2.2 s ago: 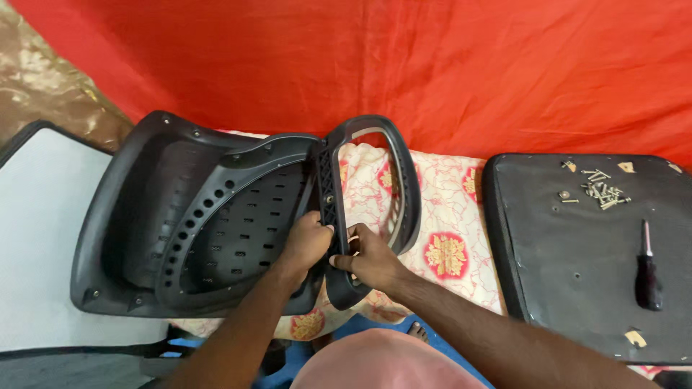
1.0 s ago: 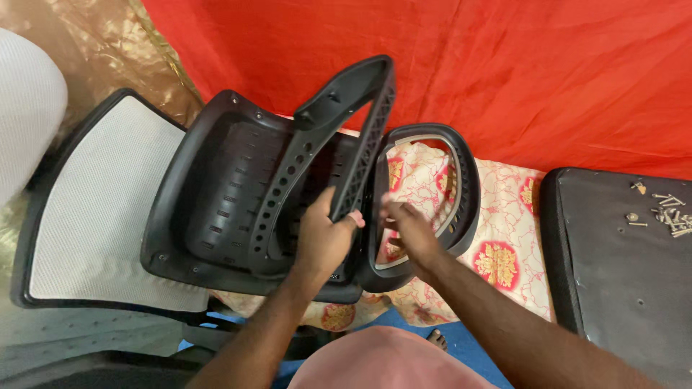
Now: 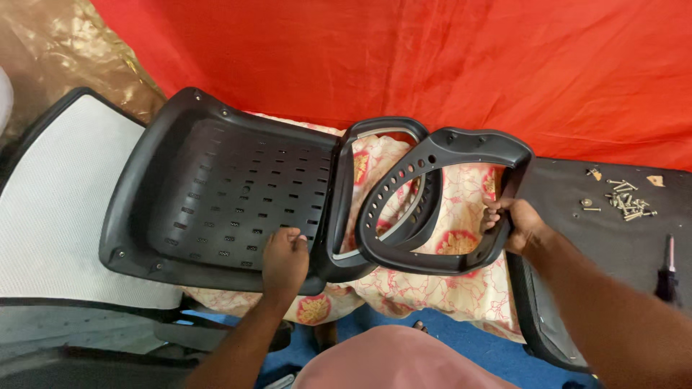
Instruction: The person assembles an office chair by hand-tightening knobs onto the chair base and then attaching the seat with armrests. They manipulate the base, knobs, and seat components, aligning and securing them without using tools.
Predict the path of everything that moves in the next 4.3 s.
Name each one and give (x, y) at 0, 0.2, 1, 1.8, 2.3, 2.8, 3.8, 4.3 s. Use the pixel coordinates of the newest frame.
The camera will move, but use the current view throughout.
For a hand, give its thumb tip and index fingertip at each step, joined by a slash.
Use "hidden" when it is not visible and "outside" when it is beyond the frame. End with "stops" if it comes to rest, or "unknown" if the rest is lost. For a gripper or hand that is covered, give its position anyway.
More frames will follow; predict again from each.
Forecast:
black slotted chair backrest: (227, 194) (227, 194) (211, 212) (146, 249) (141, 252) (341, 255) outside outside
black armrest with round holes: (446, 201) (447, 199) (489, 228) stops
left hand: (302, 236)/(296, 231) (305, 250)/(300, 246) (230, 259)/(237, 261) (187, 265)/(186, 250) (166, 285)/(165, 260) (252, 271)/(259, 235) (496, 306)/(492, 273) (519, 296)/(518, 294)
right hand: (490, 203)/(492, 204) (489, 194)/(501, 196) (313, 236)/(316, 207) (352, 212)/(376, 191) (396, 186)/(392, 194) (532, 188)/(526, 196) outside outside

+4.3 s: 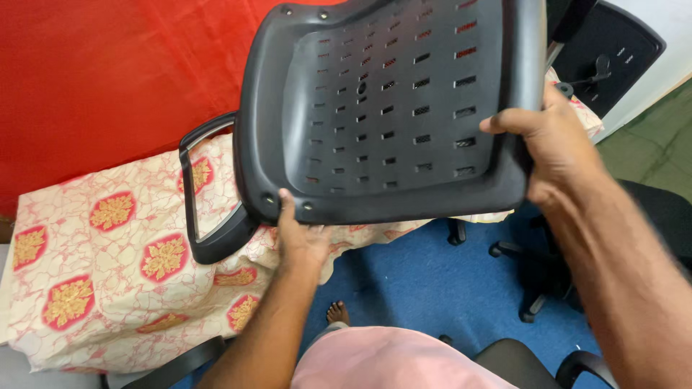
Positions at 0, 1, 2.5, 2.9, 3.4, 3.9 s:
black slotted chair backrest: (384, 108) (393, 51) (361, 63) (351, 71) (316, 81) (308, 101)
left hand: (282, 191)/(305, 195) (304, 137)/(302, 136) (305, 115)/(288, 94) (301, 122)/(290, 100) (255, 125)/(247, 104) (243, 143)/(236, 132)
right hand: (487, 128)/(492, 79) outside (398, 62)/(405, 39) (403, 133)/(416, 142) (377, 150)/(376, 150) (364, 161)/(366, 164)

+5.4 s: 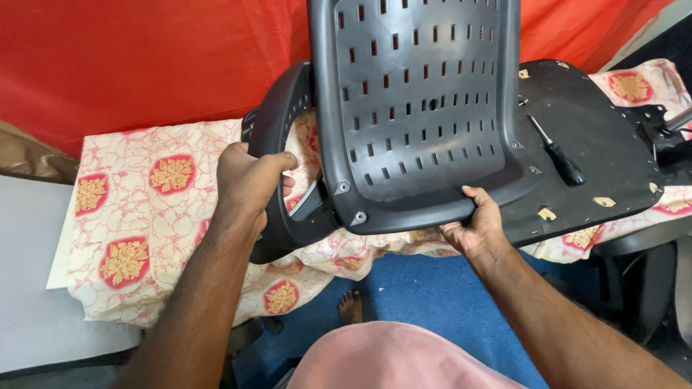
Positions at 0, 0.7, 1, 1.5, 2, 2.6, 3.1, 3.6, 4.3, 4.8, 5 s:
black slotted chair backrest: (422, 108) (416, 110) (409, 124) (397, 129) (416, 160) (416, 160) (416, 160) (410, 167) (471, 177) (504, 233) (492, 248)
black armrest with round holes: (290, 157) (256, 152) (292, 157) (384, 165) (464, 239) (544, 199) (657, 180) outside outside (672, 360) (655, 377)
left hand: (292, 160)/(283, 154) (244, 164)/(203, 148) (265, 164)/(248, 160) (268, 189)/(270, 142) (307, 200)/(330, 149) (317, 117)/(319, 97) (441, 193)/(439, 190) (515, 219)/(494, 193) (493, 208)/(499, 193) (504, 266)/(513, 250) (502, 284)/(508, 274)
right hand: (464, 185)/(452, 187) (454, 171)/(444, 173) (452, 160)/(432, 166) (570, 128)/(543, 134) (618, 253)/(518, 247) outside/(607, 217) outside outside outside outside/(690, 334) (690, 333)/(669, 345)

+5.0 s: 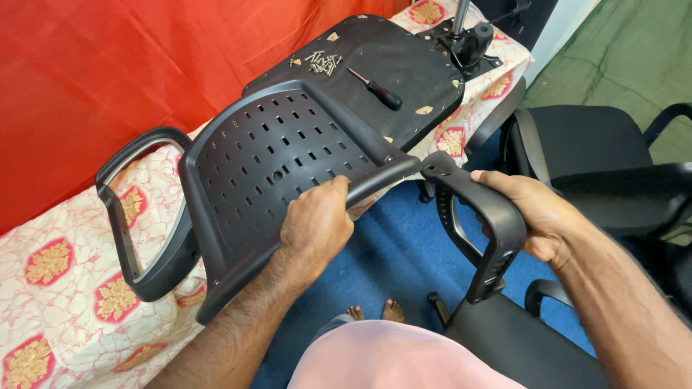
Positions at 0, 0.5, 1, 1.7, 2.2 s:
black slotted chair backrest: (283, 178) (276, 195) (293, 179) (313, 169) (319, 180)
black armrest with round holes: (476, 221) (443, 221) (429, 209) (433, 192) (452, 192)
left hand: (338, 207)/(341, 196) (359, 235)/(362, 224) (375, 244)/(378, 224) (420, 241)/(404, 232) (411, 213)/(415, 216)
right hand: (477, 174)/(472, 191) (451, 193)/(451, 208) (427, 194)/(424, 214) (428, 184)/(423, 197) (448, 181)/(442, 192)

